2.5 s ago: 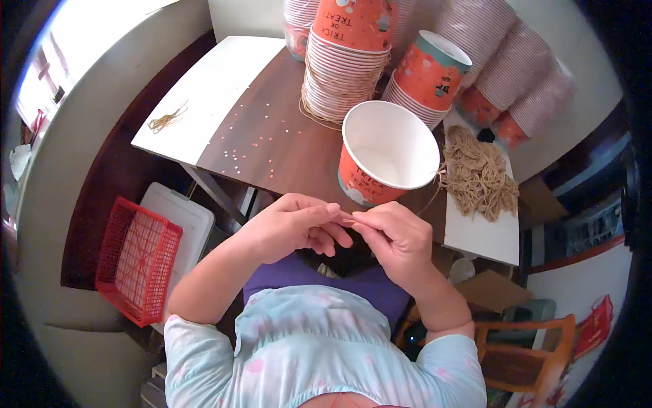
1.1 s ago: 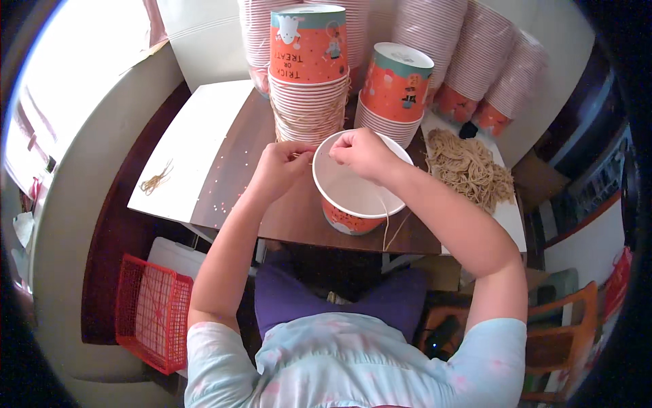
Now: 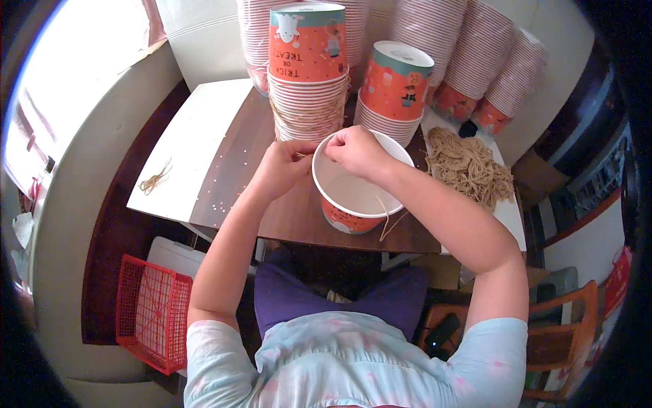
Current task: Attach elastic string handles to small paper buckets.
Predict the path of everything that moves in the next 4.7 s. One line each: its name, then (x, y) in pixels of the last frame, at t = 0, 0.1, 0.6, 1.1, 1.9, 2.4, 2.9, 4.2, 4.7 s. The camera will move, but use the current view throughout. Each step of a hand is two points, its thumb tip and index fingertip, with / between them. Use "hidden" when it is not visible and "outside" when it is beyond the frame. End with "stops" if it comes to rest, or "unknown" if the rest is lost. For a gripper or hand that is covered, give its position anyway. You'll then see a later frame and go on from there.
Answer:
orange Halloween paper bucket: (359, 186) (358, 185) (356, 163) (346, 174) (341, 189) (346, 187) (342, 193) (275, 193) (275, 193)
tan elastic string: (386, 216) (386, 216) (327, 175) (344, 196) (325, 194) (320, 203) (322, 234) (272, 180) (273, 183)
left hand: (315, 157)/(319, 149) (314, 159)/(319, 150) (321, 181)/(318, 183) (310, 217)/(313, 219) (317, 215)/(320, 211) (317, 216)/(317, 215) (312, 241)/(309, 237) (299, 243)/(294, 237) (305, 244)/(297, 235)
right hand: (329, 152)/(333, 159) (328, 152)/(332, 159) (329, 172)/(332, 175) (369, 199)/(361, 179) (349, 179)/(349, 167) (340, 219)/(340, 212) (340, 248)/(340, 245) (316, 232)/(306, 233) (312, 232)/(302, 230)

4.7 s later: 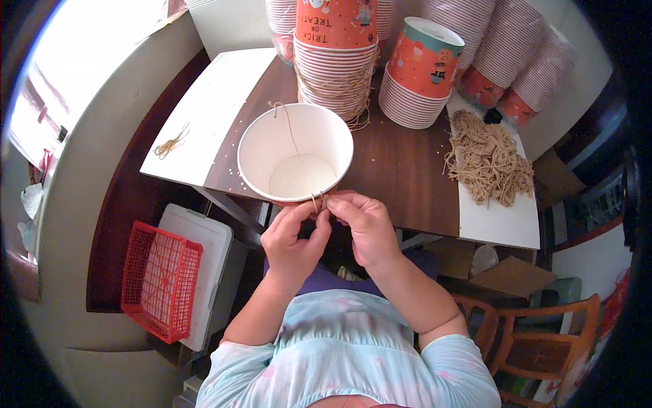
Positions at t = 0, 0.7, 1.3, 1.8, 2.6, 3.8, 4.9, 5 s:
orange Halloween paper bucket: (296, 156) (293, 157) (296, 155) (291, 155) (300, 155) outside (336, 11) (336, 11)
orange Halloween paper bucket: (425, 58) (425, 58) (425, 58) (425, 58) (425, 58) (425, 58) (436, 37) (441, 34)
left hand: (323, 212)/(316, 203) (311, 213)/(309, 207) (304, 206)/(304, 203) (303, 212)/(303, 202) (286, 207)/(292, 207) outside unknown
right hand: (332, 200)/(322, 198) (325, 198)/(315, 199) (329, 200)/(335, 195) (330, 199)/(334, 183) (308, 208)/(318, 198) outside (448, 34)/(457, 21) (452, 29)/(462, 16)

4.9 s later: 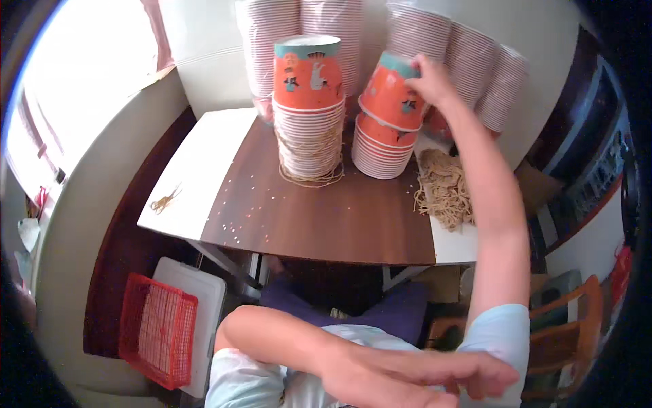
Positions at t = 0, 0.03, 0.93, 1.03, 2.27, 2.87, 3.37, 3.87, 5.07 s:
orange Halloween paper bucket: (394, 92) (399, 88) (360, 190) (363, 197) stops
tan elastic string: hidden hidden hidden hidden hidden (376, 284) (362, 307) (354, 299) (358, 306)
left hand: (508, 401)/(501, 384) outside/(505, 396) (466, 404)/(518, 403) (415, 402)/(472, 400) (502, 366)/(515, 342) (358, 288)/(375, 282) (363, 311)/(362, 317) (342, 286)/(357, 301) (351, 308)/(355, 304)
right hand: (408, 83)/(416, 69) (411, 78)/(419, 63) (387, 216)/(380, 217) (388, 227)/(385, 229) unknown

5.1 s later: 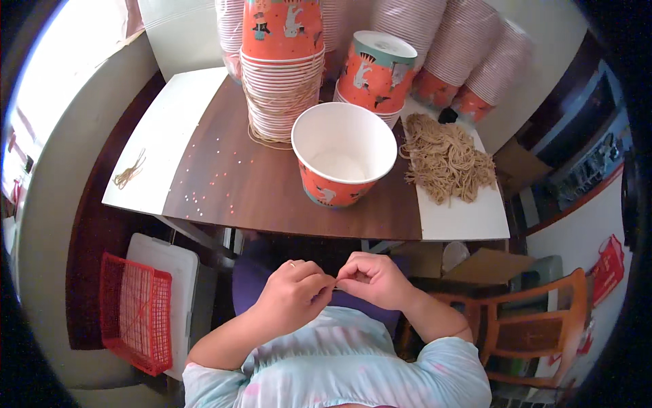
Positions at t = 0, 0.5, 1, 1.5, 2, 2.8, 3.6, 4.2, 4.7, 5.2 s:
orange Halloween paper bucket: (341, 156) (344, 154) (351, 183) (344, 191) (340, 190) (342, 191) (345, 186) (348, 192) (348, 191) (348, 163)
tan elastic string: (335, 286) (413, 210) (402, 224) (404, 224) (399, 227) (393, 231) (388, 235) (309, 164) (308, 164) (386, 203)
left hand: (328, 288)/(332, 284) (358, 108)/(367, 89) (313, 146)/(317, 141) (304, 155)/(307, 155) (315, 156)/(300, 151) (312, 157)/(299, 159) (302, 158)/(300, 148) (293, 159)/(302, 161) (299, 163)/(306, 162) (301, 173)/(298, 177)
right hand: (340, 285)/(341, 283) (392, 144)/(396, 144) (381, 153)/(383, 151) (376, 153)/(380, 155) (375, 155)/(380, 157) (368, 152)/(372, 154) (361, 143)/(365, 140) (318, 159)/(320, 162) (314, 159)/(319, 165) (310, 164)/(312, 168)

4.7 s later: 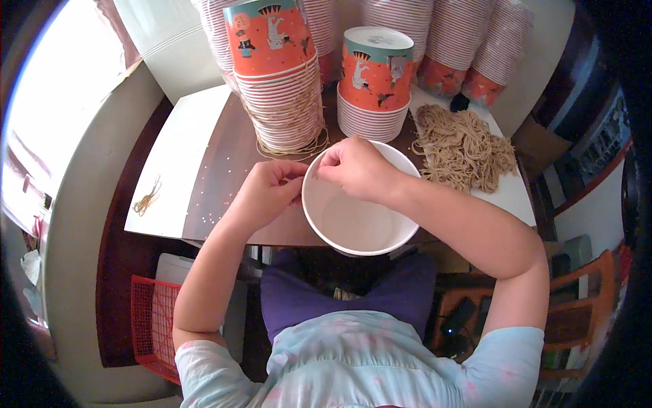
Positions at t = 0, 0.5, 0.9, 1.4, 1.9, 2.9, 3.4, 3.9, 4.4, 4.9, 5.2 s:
orange Halloween paper bucket: (361, 199) (357, 169) (340, 167) (339, 170) (320, 173) (321, 171) (312, 170) stops
tan elastic string: (315, 176) (400, 208) (397, 221) (321, 223) (315, 224) (319, 226) (310, 228) (316, 225) stops
left hand: (305, 177)/(313, 174) (309, 187)/(307, 191) (294, 197)/(302, 201) (316, 234)/(319, 233) (318, 246)/(311, 238) (317, 231)/(314, 228) (304, 235)/(309, 237) (307, 232)/(312, 232) (308, 231)/(309, 230) (309, 240)/(301, 235) (309, 239)/(304, 226)
right hand: (320, 171)/(327, 176) (316, 177)/(319, 180) (361, 182)/(352, 161) (327, 248)/(325, 239) (324, 235)/(325, 231) (332, 227)/(332, 223) (315, 234)/(309, 233) (322, 226)/(311, 224) (325, 223)/(317, 225) stops

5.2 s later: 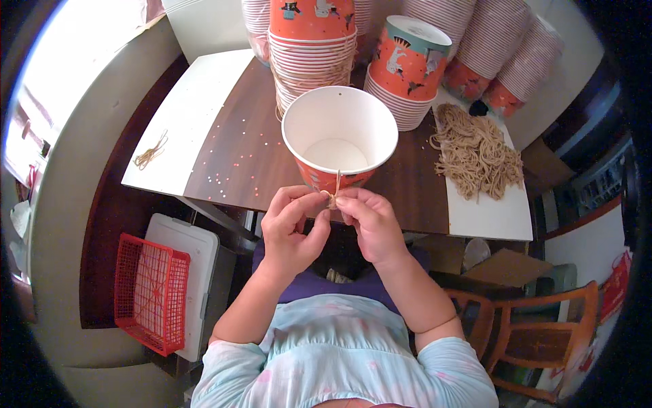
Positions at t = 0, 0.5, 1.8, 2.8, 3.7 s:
orange Halloween paper bucket: (338, 140) (337, 139) (338, 139) (322, 142) (323, 142)
right hand: (342, 197)/(335, 199) (340, 195)/(335, 200) (336, 200)/(337, 199) (349, 188)/(356, 185) (349, 197)/(350, 193)

